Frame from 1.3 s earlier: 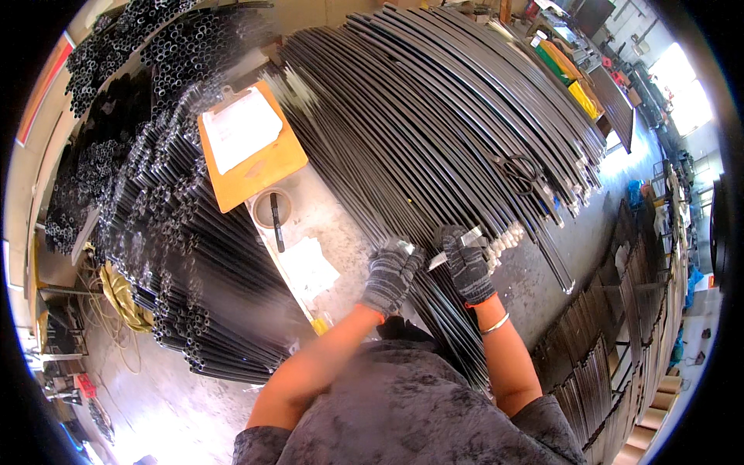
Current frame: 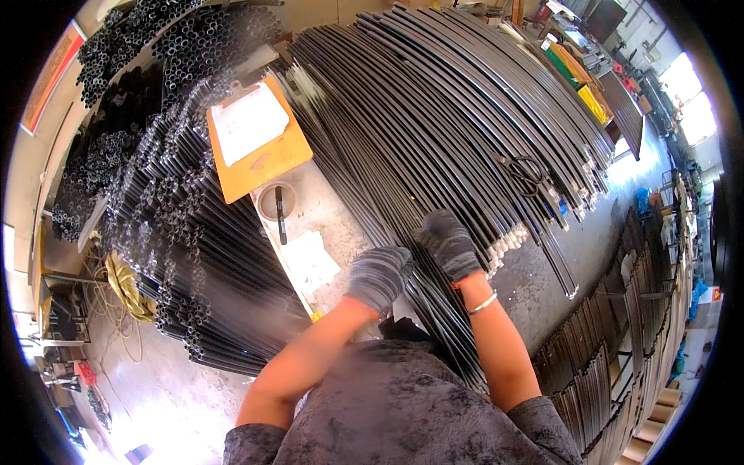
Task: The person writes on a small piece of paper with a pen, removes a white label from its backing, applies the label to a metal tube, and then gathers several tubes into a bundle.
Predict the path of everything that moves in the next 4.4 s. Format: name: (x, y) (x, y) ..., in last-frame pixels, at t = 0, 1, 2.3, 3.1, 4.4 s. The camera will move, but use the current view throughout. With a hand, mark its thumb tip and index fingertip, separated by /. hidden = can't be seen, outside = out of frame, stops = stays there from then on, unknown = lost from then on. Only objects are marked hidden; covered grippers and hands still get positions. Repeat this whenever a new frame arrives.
translucent plastic tie strip: hidden (416, 264) (402, 244) (395, 244) hidden
left hand: (406, 264)/(407, 248) (389, 259)/(389, 253) (415, 268)/(411, 262) (408, 270)/(405, 268) (408, 280)/(408, 265)
right hand: (424, 233)/(425, 223) (445, 257)/(448, 256) (417, 249)/(410, 228) (420, 267)/(409, 262) (414, 275)/(411, 268)

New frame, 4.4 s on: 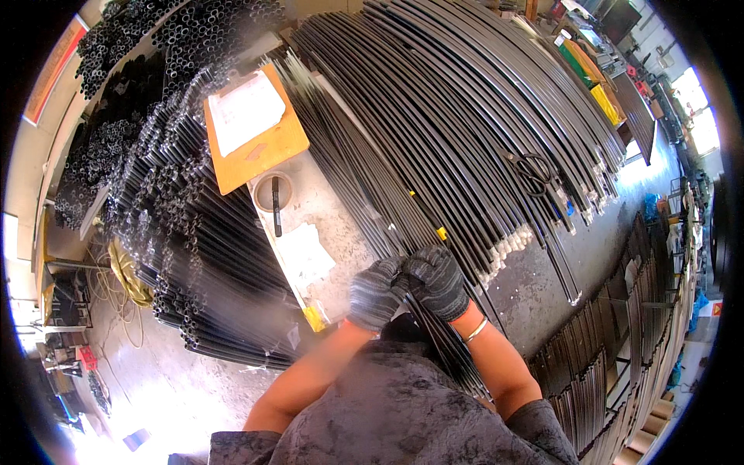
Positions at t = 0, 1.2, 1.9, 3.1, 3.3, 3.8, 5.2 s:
bundle of thin dark metal tubes: (388, 228) (389, 227) (388, 226) (384, 207) (385, 203) (400, 192) (553, 388)
translucent plastic tie strip: hidden hidden (396, 271) (402, 243) (405, 235) (443, 228) hidden
white paper label: hidden (389, 299) (389, 299) (416, 298) (418, 290) (441, 289) outside
left hand: (404, 278)/(404, 263) (405, 268)/(404, 269) (378, 260)/(371, 254) (395, 249)/(383, 220) (404, 244)/(395, 216) (404, 245)/(396, 219) (414, 255)/(417, 209)
right hand: (410, 273)/(407, 266) (412, 274)/(410, 262) (417, 274)/(419, 264) (411, 271)/(423, 223) (415, 267)/(425, 225) (444, 267)/(437, 238) outside/(465, 449)

